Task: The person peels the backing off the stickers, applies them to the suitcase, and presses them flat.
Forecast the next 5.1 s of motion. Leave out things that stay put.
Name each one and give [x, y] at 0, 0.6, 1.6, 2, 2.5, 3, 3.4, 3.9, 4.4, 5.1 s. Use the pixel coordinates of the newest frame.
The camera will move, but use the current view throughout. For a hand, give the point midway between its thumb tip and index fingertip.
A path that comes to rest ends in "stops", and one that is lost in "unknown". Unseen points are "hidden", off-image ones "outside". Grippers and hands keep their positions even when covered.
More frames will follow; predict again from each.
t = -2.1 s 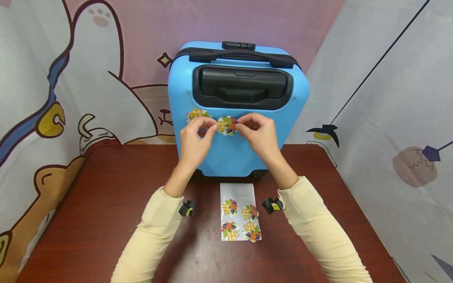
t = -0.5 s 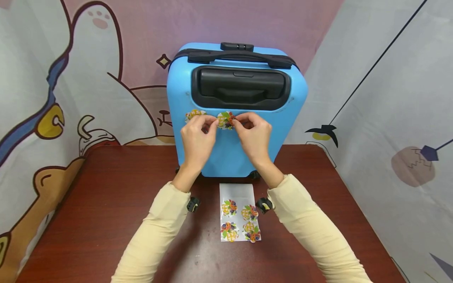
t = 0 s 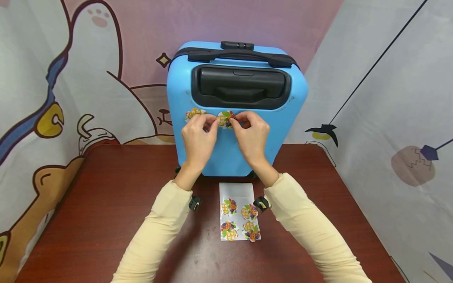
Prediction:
right hand: [238, 117] [238, 118] [235, 119] [233, 119] [232, 128] [234, 123] [235, 134] [235, 122] [234, 130] [235, 138]

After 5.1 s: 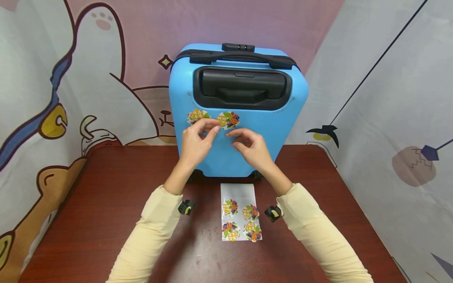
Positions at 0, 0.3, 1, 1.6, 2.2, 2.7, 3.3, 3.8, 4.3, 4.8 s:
left hand: [224, 125] [222, 133] [225, 166] [223, 194] [225, 199] [225, 198] [226, 198] [226, 198] [228, 198] [232, 198]
right hand: [236, 139] [239, 144] [254, 177] [263, 196] [262, 200] [261, 200] [261, 201] [261, 202] [260, 201] [261, 197]

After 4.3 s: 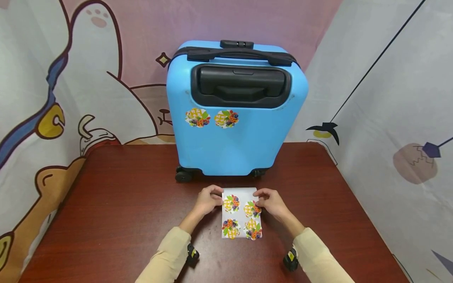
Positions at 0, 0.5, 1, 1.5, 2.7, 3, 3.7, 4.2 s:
round fruit sticker: [231, 204] [233, 202] [233, 200] [233, 198] [234, 198] [235, 198] [236, 193] [232, 188]
right hand: [260, 200] [261, 196] [259, 188] [245, 192] [245, 195] [246, 195] [248, 191] [244, 187]

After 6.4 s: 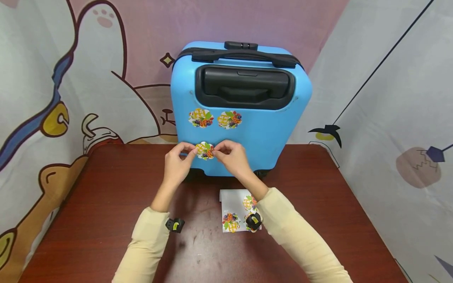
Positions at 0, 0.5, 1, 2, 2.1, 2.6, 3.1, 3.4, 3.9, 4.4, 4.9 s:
round fruit sticker: [205, 151] [200, 146] [200, 143] stops
left hand: [201, 149] [195, 144] [195, 140] stops
right hand: [217, 152] [213, 147] [212, 143] [212, 141] [213, 141] [213, 141] [213, 141] [216, 142] [212, 141] [206, 138] [206, 150]

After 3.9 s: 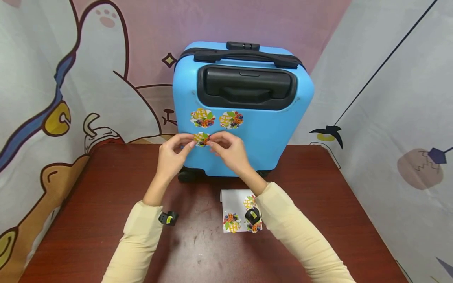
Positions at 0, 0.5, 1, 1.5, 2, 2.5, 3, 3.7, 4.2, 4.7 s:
left hand: [198, 140] [197, 139] [197, 140] [197, 140] [197, 140] [198, 143] [204, 151] [212, 171] [219, 187] [225, 195]
right hand: [213, 141] [207, 138] [207, 150] [206, 138] [207, 151] [212, 154] [219, 161] [237, 179] [256, 190] [260, 198]

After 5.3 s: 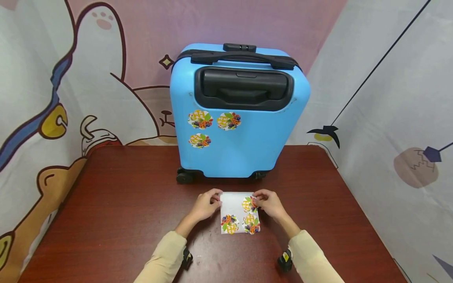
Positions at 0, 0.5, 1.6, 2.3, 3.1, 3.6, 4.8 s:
round fruit sticker: [250, 204] [249, 204] [249, 206] [249, 208] [252, 207] [253, 205] [232, 194]
right hand: [258, 199] [257, 200] [257, 201] [257, 203] [261, 204] [263, 202] [243, 193]

